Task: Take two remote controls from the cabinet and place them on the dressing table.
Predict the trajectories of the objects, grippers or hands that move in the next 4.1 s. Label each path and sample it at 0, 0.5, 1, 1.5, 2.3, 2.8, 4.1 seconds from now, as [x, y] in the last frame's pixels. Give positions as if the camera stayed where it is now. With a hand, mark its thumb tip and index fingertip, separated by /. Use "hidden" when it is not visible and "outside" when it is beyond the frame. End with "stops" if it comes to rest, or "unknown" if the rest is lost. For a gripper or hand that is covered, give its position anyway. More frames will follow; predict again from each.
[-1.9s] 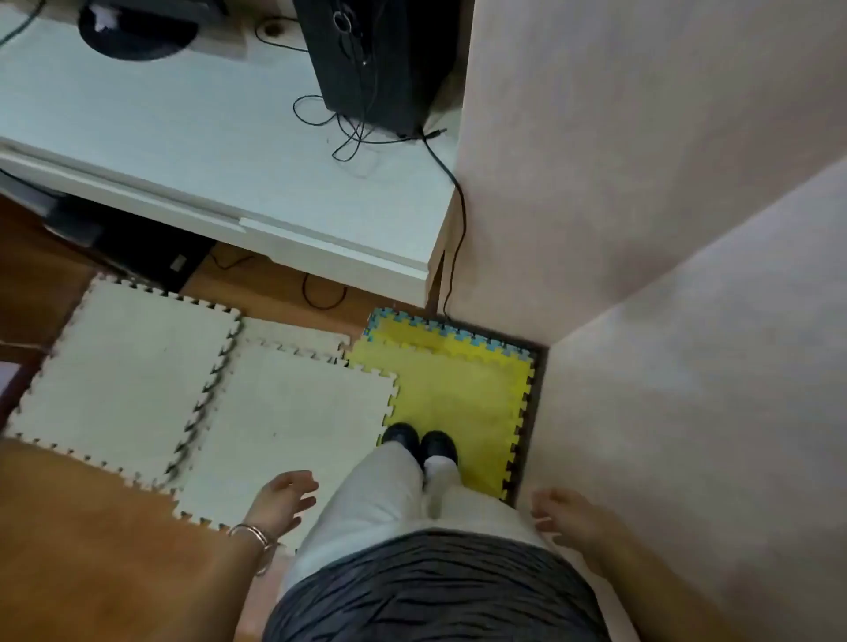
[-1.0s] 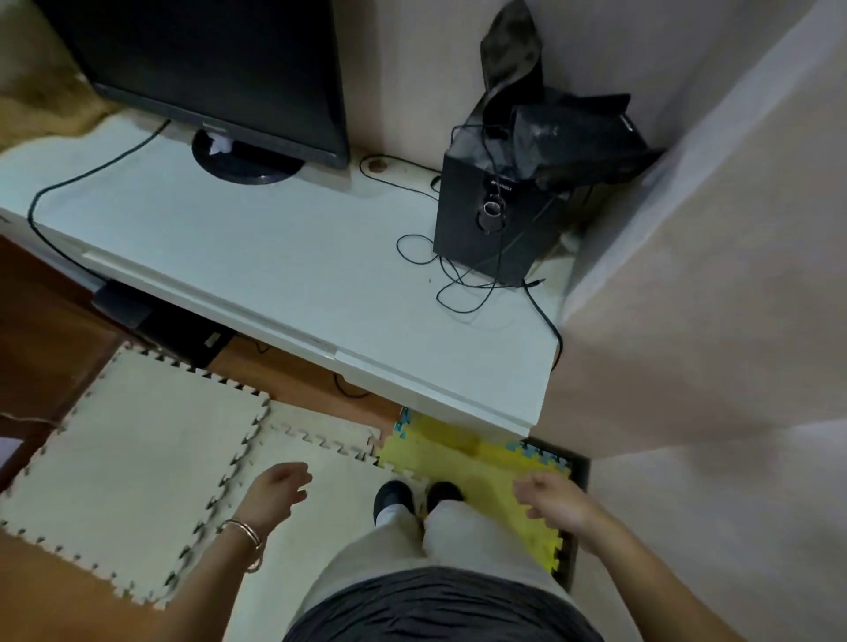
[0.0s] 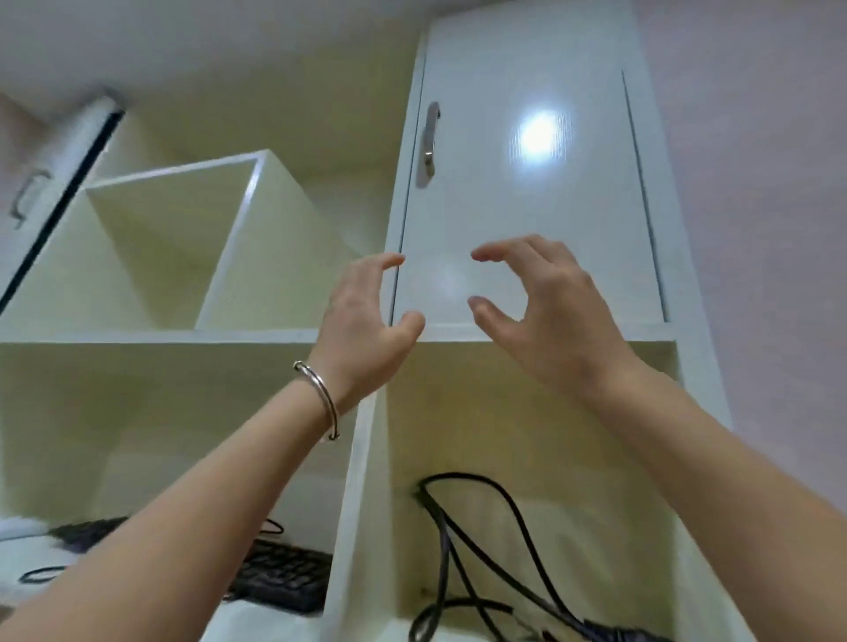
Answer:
white cabinet door, hinged on the right: [529, 179] [529, 179] [494, 171] [488, 84] outside outside outside
left hand: [422, 306]/[405, 252] [404, 268]/[393, 239] [410, 252]/[424, 258] [448, 151]/[518, 125] outside [461, 274]/[471, 270] [410, 248]/[400, 251]
right hand: [468, 297]/[468, 251] [412, 210]/[413, 173] [391, 131]/[379, 106] [504, 61]/[491, 40] outside/[793, 110] [551, 305]/[531, 299] [488, 243]/[502, 245]

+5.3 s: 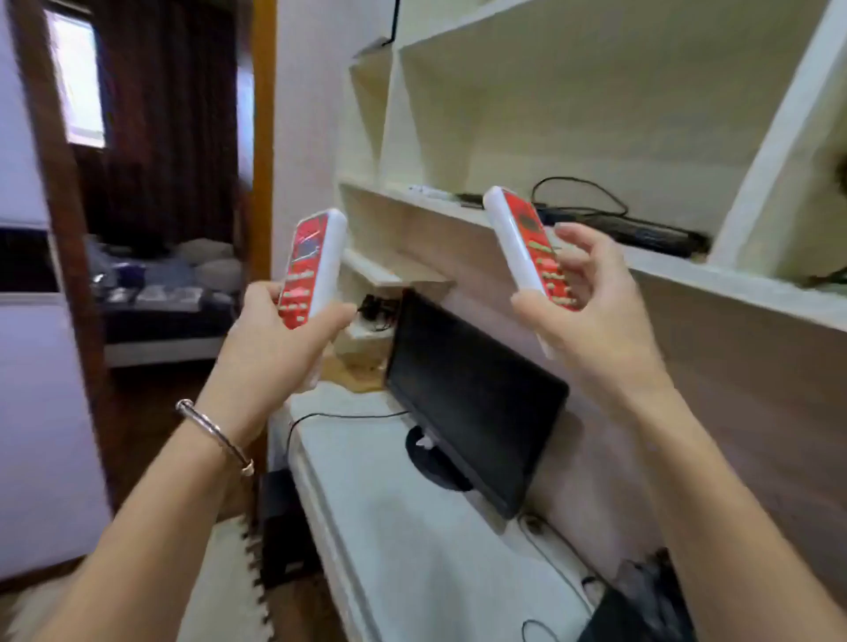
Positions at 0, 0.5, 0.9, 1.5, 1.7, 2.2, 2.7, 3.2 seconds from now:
smaller red and white remote: [532, 262] outside outside hidden hidden hidden hidden hidden
right hand: [505, 292]/[544, 221] outside unknown

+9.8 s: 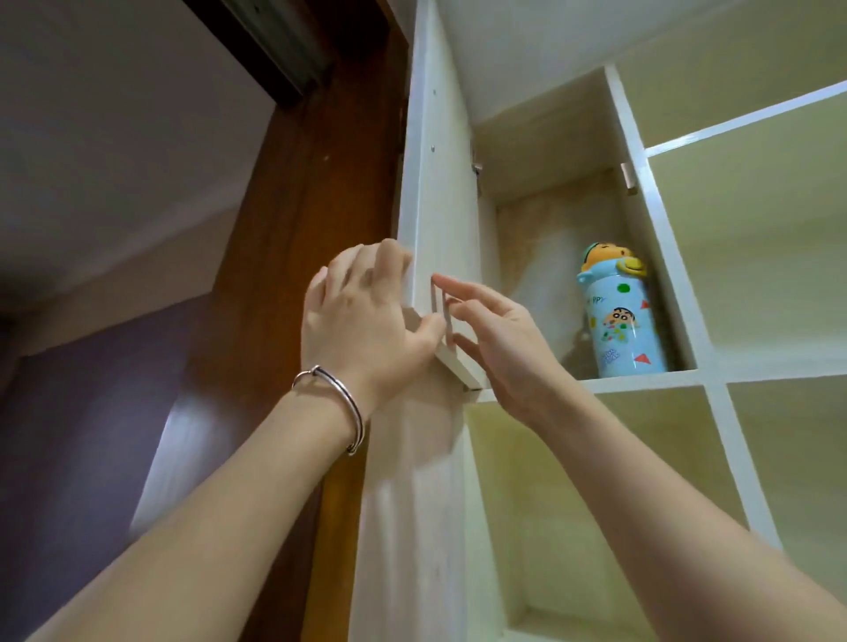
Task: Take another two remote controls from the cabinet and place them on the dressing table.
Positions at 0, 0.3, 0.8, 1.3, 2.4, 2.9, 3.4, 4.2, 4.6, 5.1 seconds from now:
white cabinet door, hinged on the left: [441, 199] [423, 194] [425, 236] [425, 236] [425, 236] [425, 236] [425, 236] hidden hidden hidden
slim black remote with colored buttons: hidden [562, 378] [562, 378] [562, 378] [562, 378] [572, 372] [585, 364] hidden hidden hidden
left hand: [437, 307]/[408, 263] [402, 316]/[371, 263] [465, 337]/[469, 303] [534, 358]/[529, 373] unknown
right hand: [452, 311]/[421, 274] [412, 330]/[402, 291] [462, 378]/[438, 369] [603, 319]/[577, 312] [559, 339]/[557, 343] unknown

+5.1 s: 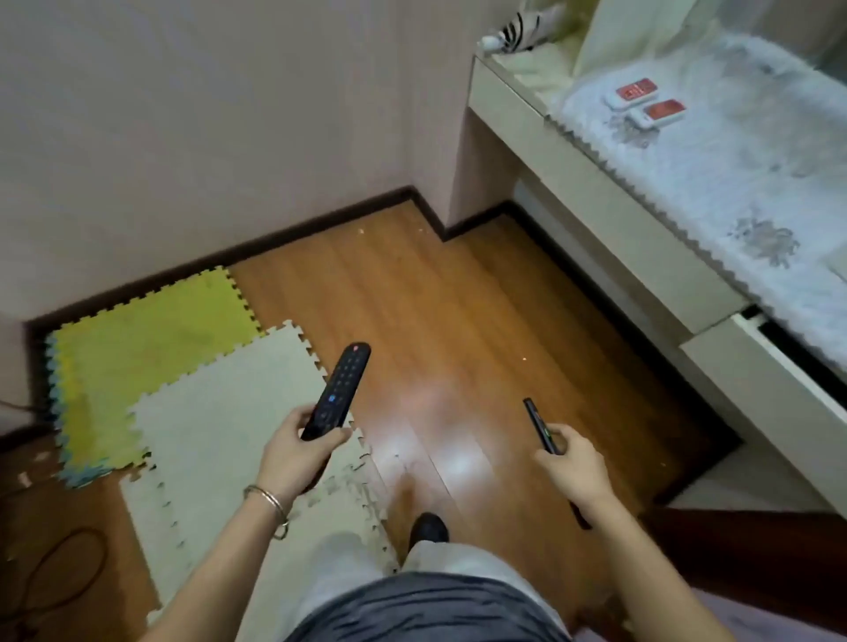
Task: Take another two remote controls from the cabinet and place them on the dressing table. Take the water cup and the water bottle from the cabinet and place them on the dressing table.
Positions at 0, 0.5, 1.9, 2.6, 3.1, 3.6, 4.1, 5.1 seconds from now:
wide rounded black remote: [335, 401] [452, 256] [698, 93] [708, 99] [699, 99] [700, 97] [697, 92] hidden
slim black remote with colored buttons: [552, 450] [640, 355] [729, 144] [720, 124] [721, 117] [724, 110] [723, 109] hidden
left hand: [348, 427]/[329, 404] [458, 278]/[439, 265] [686, 119]/[673, 115] [692, 132]/[706, 115] [695, 129]/[701, 121] [689, 130]/[694, 123] [702, 160]/[700, 183] unknown
right hand: [535, 450]/[540, 423] [619, 345]/[638, 340] [715, 148]/[732, 162] [695, 143]/[718, 153] [696, 138]/[716, 150] [699, 140]/[723, 155] [685, 239]/[686, 253] [355, 416]/[357, 416]

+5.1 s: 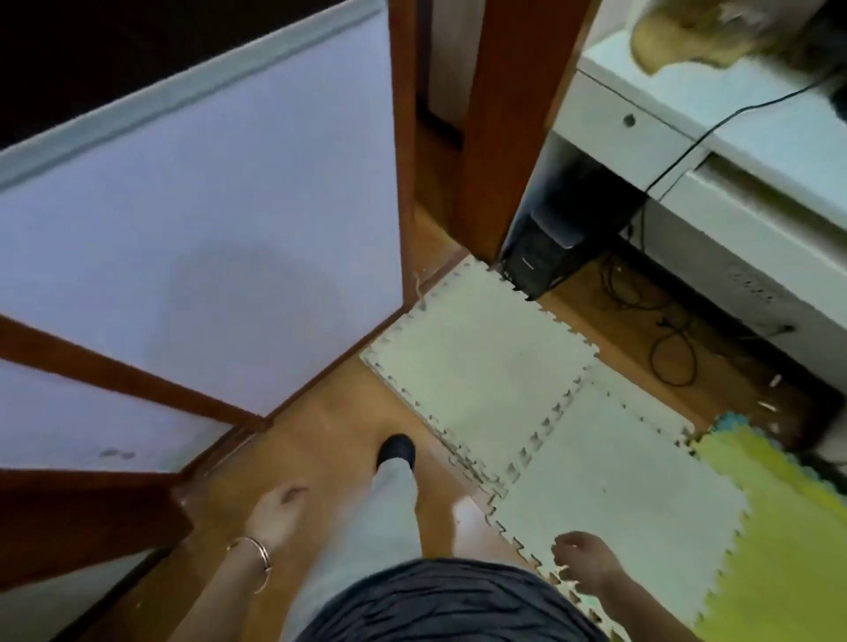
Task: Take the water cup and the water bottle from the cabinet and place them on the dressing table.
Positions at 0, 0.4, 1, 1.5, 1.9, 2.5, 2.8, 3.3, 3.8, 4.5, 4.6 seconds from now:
right hand: [555, 559]/[552, 561] [585, 355]/[581, 351] [707, 281]/[703, 277] [676, 205]/[669, 208] [677, 215]/[680, 204] outside outside unknown

